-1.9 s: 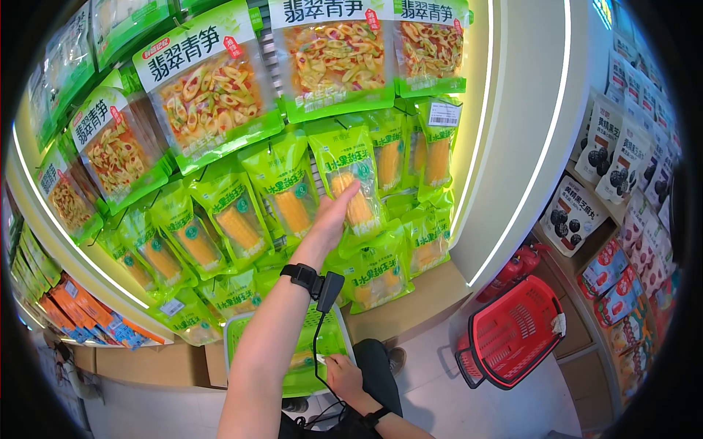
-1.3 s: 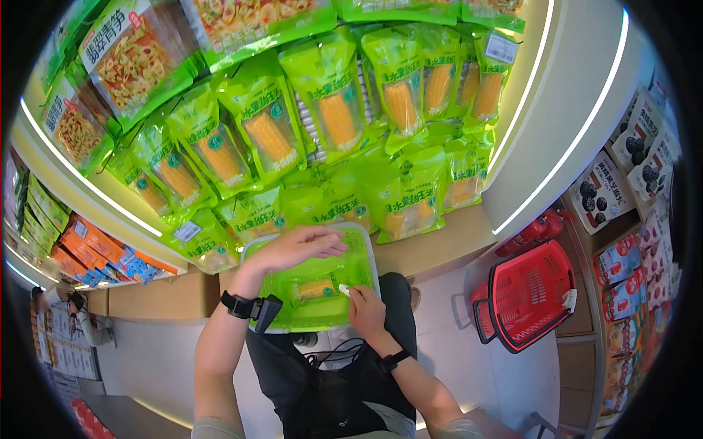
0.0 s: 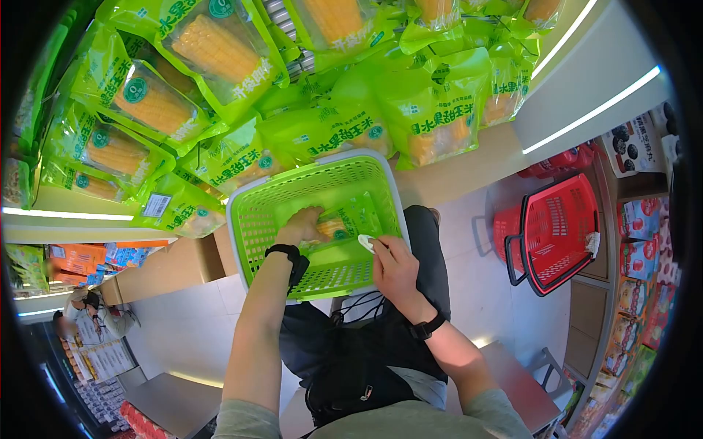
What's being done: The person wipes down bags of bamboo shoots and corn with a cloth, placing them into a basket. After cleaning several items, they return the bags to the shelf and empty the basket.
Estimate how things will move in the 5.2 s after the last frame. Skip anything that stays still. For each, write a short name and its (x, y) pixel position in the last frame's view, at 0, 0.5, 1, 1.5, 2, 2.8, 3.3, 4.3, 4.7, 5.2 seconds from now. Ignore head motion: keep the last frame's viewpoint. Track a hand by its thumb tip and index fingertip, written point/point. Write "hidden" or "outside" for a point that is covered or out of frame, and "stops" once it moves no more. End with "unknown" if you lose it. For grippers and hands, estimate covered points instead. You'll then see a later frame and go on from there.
white cloth: (366, 241) (367, 242) (369, 244) (356, 303) (259, 328) (280, 366) (292, 384) (282, 385) (326, 357) (323, 314)
narrow green bag with one corn cob: (341, 225) (343, 227) (306, 230) (284, 306) (308, 347) (256, 322) (277, 330) (274, 327) (270, 336) (305, 334)
left hand: (327, 243)/(321, 210) (329, 250)/(323, 225) (299, 258)/(288, 223) (287, 336)/(294, 301) (324, 374)/(306, 334) (242, 332)/(256, 304) (260, 341)/(276, 312) (273, 353)/(269, 319) (264, 360)/(277, 324) (299, 353)/(300, 319)
right hand: (381, 252)/(375, 241) (380, 253)/(375, 241) (381, 254)/(377, 245) (365, 311)/(358, 304) (294, 346)/(267, 331) (306, 400)/(301, 390) (318, 395)/(301, 387) (314, 395)/(286, 389) (338, 364)/(321, 363) (310, 323)/(297, 311)

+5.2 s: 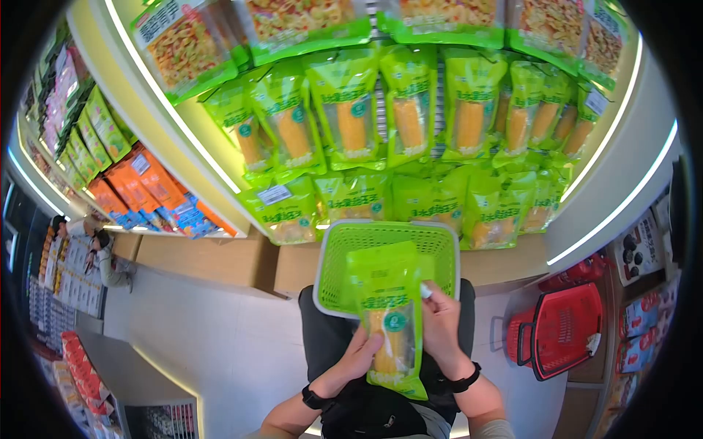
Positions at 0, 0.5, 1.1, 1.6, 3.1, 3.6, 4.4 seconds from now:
white cloth: (425, 291) (407, 325) (425, 303) (422, 296) hidden (445, 287) (454, 310)
green plastic basket: (387, 268) (396, 273) (374, 270) (368, 270) (378, 267) (386, 269) (390, 301)
narrow green bag with one corn cob: (390, 318) (365, 268) (585, 172) (589, 144) (556, 116) stops
left hand: (379, 332)/(385, 310) (363, 286)/(360, 267) (594, 186)/(582, 162) (599, 156)/(587, 137) (512, 246)/(503, 226) (329, 279)/(317, 266) (335, 313)/(322, 307)
right hand: (411, 298)/(407, 286) (411, 331)/(404, 323) (426, 304)/(426, 298) (423, 304)/(423, 295) (429, 303)/(430, 296) (445, 293)/(448, 287) (452, 315)/(455, 312)

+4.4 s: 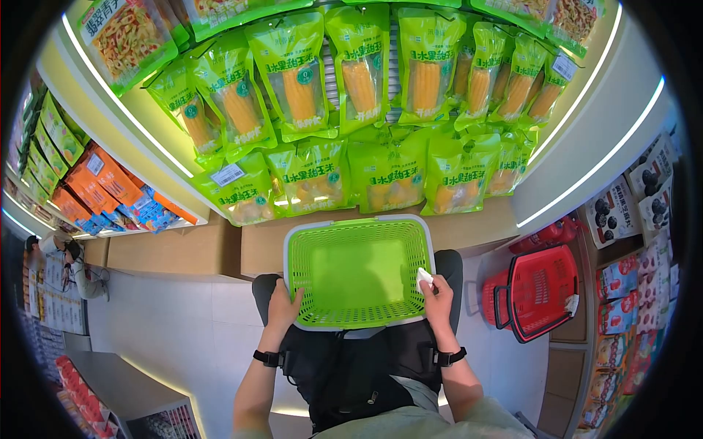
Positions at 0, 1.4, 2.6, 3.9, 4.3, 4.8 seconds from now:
white cloth: (424, 278) (410, 275) (425, 271) stops
wide green bag of corn pieces: (388, 172) (392, 173) (366, 188) (373, 288) stops
left hand: (302, 291)/(288, 286) (372, 161)/(359, 145) (304, 160)/(315, 145) (293, 171)/(269, 168) (298, 173)/(279, 170) (286, 189)/(282, 183)
right hand: (423, 284)/(425, 280) (417, 281)/(417, 275) (424, 277)/(426, 272) (430, 273)/(431, 267) stops

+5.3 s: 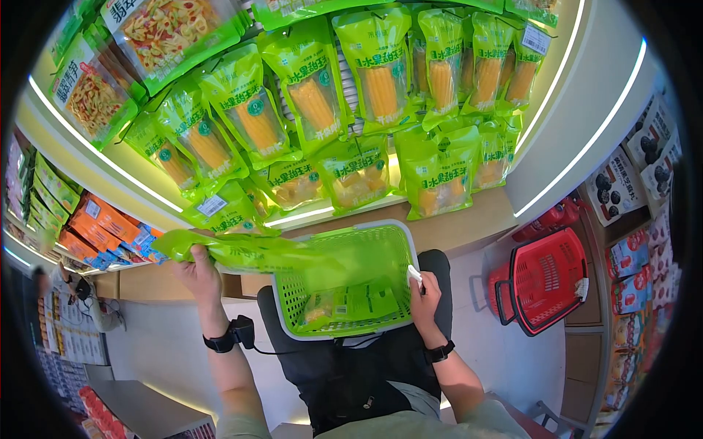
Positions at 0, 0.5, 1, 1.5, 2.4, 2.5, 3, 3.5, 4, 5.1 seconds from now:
white cloth: (414, 275) (420, 274) (418, 275) (419, 274) (421, 272) (418, 275) (419, 275) (420, 279) (420, 272) (424, 263)
green plastic basket: (346, 282) (345, 281) (350, 277) (351, 277) (357, 280) (349, 279) (354, 281) (367, 266) (365, 265) (344, 273)
wide green bag of corn pieces: (250, 252) (347, 273) (357, 275) (369, 275) hidden hidden hidden hidden hidden hidden
wide green bag of corn pieces: (439, 173) (439, 173) (439, 173) (441, 172) (376, 275) (351, 279) (381, 263) (381, 263) (381, 263) hidden
wide green bag of corn pieces: (493, 156) (493, 156) (493, 156) (493, 156) (493, 156) (493, 156) (493, 156) (496, 155) (526, 167) (334, 276)
left hand: (207, 240)/(209, 232) (379, 264)/(374, 240) (372, 259)/(371, 241) (429, 166)/(417, 163) (368, 229)/(366, 220) (372, 250)/(372, 234) (454, 211)/(448, 189) (493, 142)/(483, 143) (516, 160)/(511, 160) (288, 282)/(276, 274)
right hand: (414, 280)/(415, 274) (417, 279)/(418, 273) (418, 278)/(419, 275) (418, 277)/(420, 274) (417, 277)/(419, 274) (417, 277)/(419, 274) (418, 279)/(419, 276) (418, 277)/(419, 273) (419, 272)/(421, 268) (424, 264)/(423, 259)

